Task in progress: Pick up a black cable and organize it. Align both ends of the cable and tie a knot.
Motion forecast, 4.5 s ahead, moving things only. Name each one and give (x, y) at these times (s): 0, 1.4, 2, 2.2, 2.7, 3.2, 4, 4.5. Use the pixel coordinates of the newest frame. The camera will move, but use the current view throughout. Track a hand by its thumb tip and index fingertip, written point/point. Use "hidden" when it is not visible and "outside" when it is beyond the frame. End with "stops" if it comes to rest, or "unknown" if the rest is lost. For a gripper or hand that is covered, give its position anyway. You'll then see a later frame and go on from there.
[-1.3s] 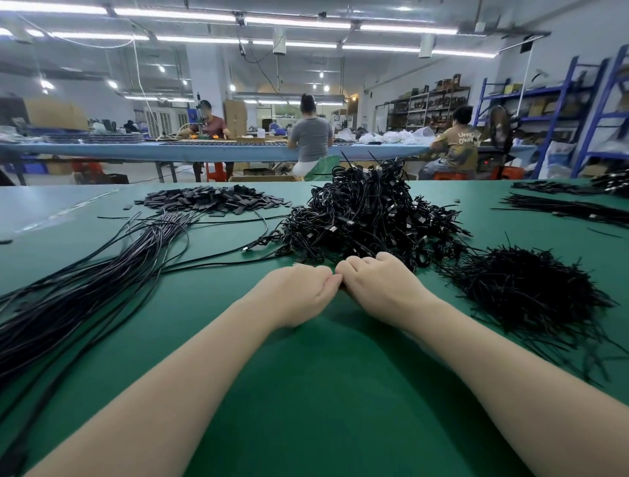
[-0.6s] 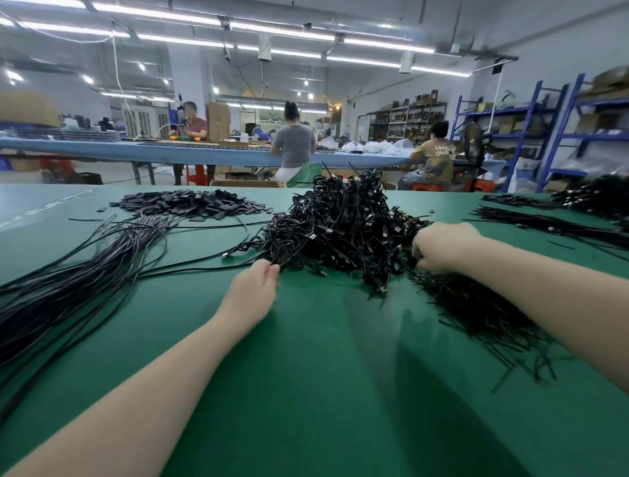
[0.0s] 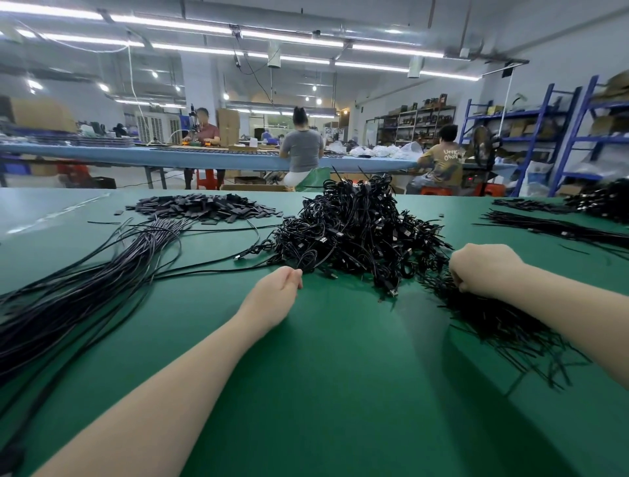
black USB cable: (305, 264) (301, 263) (308, 276) (313, 277) (335, 284) (323, 251) (303, 261) (310, 262)
black twist tie: hidden (406, 279) (310, 287) (318, 291) (327, 276) (345, 264) (304, 274) (310, 273)
left hand: (296, 269)/(297, 289) (294, 264)/(296, 286) (306, 274)/(299, 283) (312, 278)/(299, 283) (326, 289)/(318, 284) (319, 257)/(318, 276) (294, 268)/(297, 279) (304, 266)/(302, 285)
right hand: (466, 278)/(463, 278) (403, 274)/(397, 275) (311, 262)/(299, 267) (314, 263)/(302, 270) (328, 274)/(329, 267) (328, 257)/(327, 249) (298, 276)/(295, 272) (307, 278)/(309, 276)

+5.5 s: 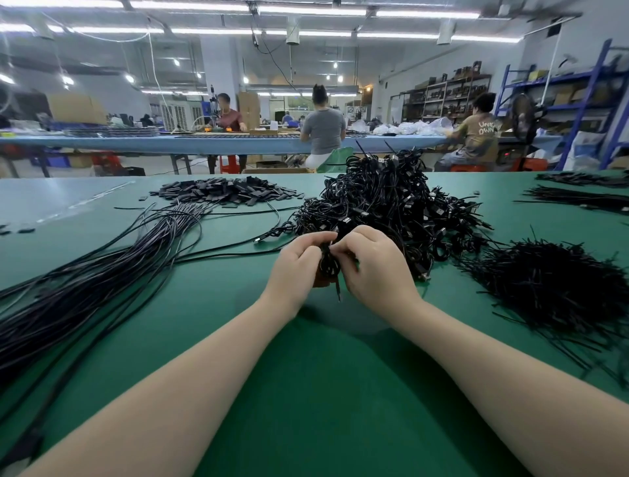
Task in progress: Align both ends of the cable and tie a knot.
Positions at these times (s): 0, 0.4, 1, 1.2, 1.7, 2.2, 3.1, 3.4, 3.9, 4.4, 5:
black USB cable: (329, 263) (335, 249) (327, 266) (327, 267) (328, 262) (338, 253) (335, 260) (317, 257) (333, 247) (325, 241) (318, 189)
left hand: (314, 253)/(339, 236) (338, 249)/(341, 251) (331, 237)/(335, 258) (331, 237)/(336, 258) (316, 246)/(335, 240) (335, 247)/(334, 243) (330, 241)/(328, 241) (320, 244)/(322, 238) (337, 244)/(338, 251) (323, 236)/(334, 247) (322, 238)/(346, 251)
right hand: (340, 249)/(339, 251) (350, 247)/(344, 246) (333, 252)/(329, 246) (332, 251)/(330, 250) (338, 253)/(333, 250) (346, 251)/(338, 251) (344, 246)/(341, 248) (338, 255)/(332, 253) (346, 246)/(341, 247) (326, 251)/(330, 225) (336, 190)/(328, 184)

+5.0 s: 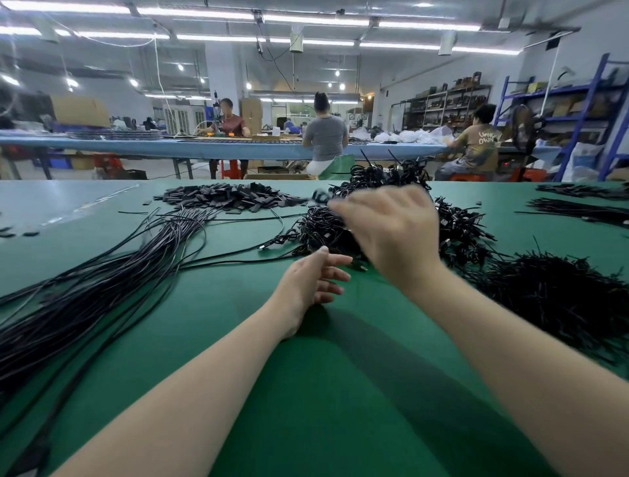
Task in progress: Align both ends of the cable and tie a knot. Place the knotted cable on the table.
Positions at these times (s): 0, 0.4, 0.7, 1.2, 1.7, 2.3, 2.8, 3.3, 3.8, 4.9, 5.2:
black USB cable: hidden hidden hidden hidden (191, 41) (376, 251) (302, 255) (312, 232) (316, 257) (301, 238) (324, 266)
left hand: (328, 248)/(352, 261) (322, 265)/(317, 257) (265, 245)/(270, 238) unknown
right hand: (345, 201)/(337, 196) (333, 272)/(336, 271) (325, 286)/(329, 288) (327, 286)/(328, 282) (324, 258)/(340, 218) (428, 233)/(415, 243) (327, 280)/(328, 296) (328, 256)/(322, 267) (345, 237)/(353, 268) (353, 250)/(338, 262) (335, 260)/(327, 274)

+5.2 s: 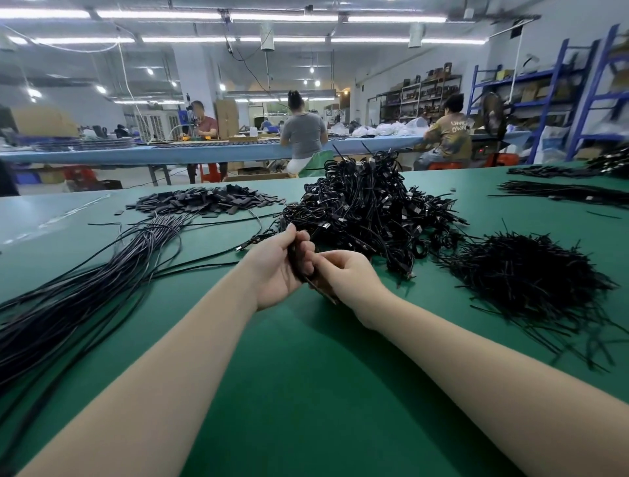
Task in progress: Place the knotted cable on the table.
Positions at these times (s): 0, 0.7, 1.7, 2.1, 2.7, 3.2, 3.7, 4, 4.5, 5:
black USB cable: (299, 262) (310, 263) (334, 275) (310, 246) (315, 255) (302, 249) (312, 265) (313, 269) (346, 268) (310, 247)
black twist tie: hidden hidden hidden hidden (516, 242) (331, 267) (318, 277) (313, 262) (368, 264) (317, 263)
left hand: (296, 225)/(305, 236) (308, 232)/(320, 247) (331, 267)/(324, 291) (299, 254)/(306, 273) (306, 261)/(299, 280) (291, 251)/(295, 271) (319, 264)/(302, 283) (321, 271)/(305, 280) (342, 275)/(328, 281) (307, 251)/(308, 258)
right hand: (310, 255)/(302, 270) (295, 267)/(308, 281) (352, 256)/(357, 262) (412, 207)/(407, 176) (509, 241)/(531, 238) (315, 237)/(321, 243) (320, 250)/(319, 251) (317, 256)/(318, 259) (342, 266)/(343, 265) (315, 256)/(318, 264)

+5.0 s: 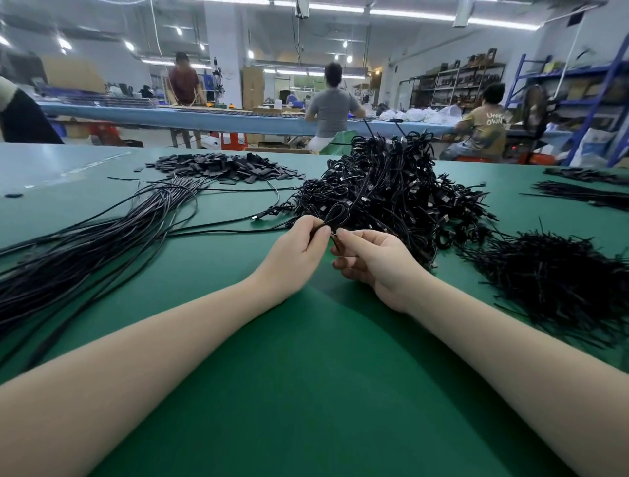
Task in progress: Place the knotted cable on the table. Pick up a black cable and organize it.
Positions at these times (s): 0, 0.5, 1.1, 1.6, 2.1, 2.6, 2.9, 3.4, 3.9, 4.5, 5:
black USB cable: (329, 222) (335, 222) (344, 231) (336, 242) (334, 228) (324, 245) (325, 246) (332, 247) (330, 234) (333, 242) (321, 244)
black twist tie: (335, 240) (337, 239) (349, 237) (342, 237) (346, 232) (333, 241) (336, 240) (342, 236) (339, 237) (343, 233) (332, 240)
left hand: (326, 227)/(326, 234) (332, 229)/(330, 238) (337, 234)/(355, 250) (327, 247)/(349, 219) (343, 238)/(342, 239) (329, 229)/(338, 217) (327, 233)/(341, 231) (319, 245)/(346, 225) (334, 231)/(333, 220) (328, 245)/(339, 227) (333, 238)/(325, 230)
right hand: (334, 232)/(336, 240) (333, 240)/(330, 243) (354, 243)/(355, 248) (353, 241)/(351, 243) (355, 235)/(354, 241) (337, 243)/(334, 242) (339, 244)/(335, 244) (349, 238)/(347, 242) (349, 241)/(350, 245) (352, 237)/(351, 240) (346, 242)/(345, 248)

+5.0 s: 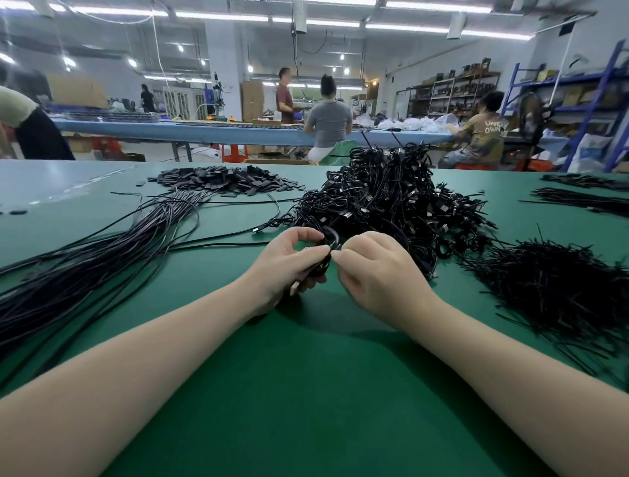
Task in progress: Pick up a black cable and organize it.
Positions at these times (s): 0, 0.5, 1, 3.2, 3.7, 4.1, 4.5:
black USB cable: (320, 257) (337, 265) (333, 258) hidden hidden hidden hidden
black USB cable: hidden hidden hidden (202, 26) (376, 209) (296, 234) (290, 233)
left hand: (332, 250)/(325, 242) (329, 271)/(336, 243) (335, 247)/(336, 257) (209, 8)/(217, 24) (344, 234)/(336, 245) (279, 136)/(292, 148) (308, 147)/(311, 162)
right hand: (345, 254)/(345, 260) (347, 253)/(347, 256) (351, 249)/(349, 253) (333, 226)/(350, 190) (401, 180)/(411, 207) (320, 232)/(320, 262) (315, 241)/(310, 268)

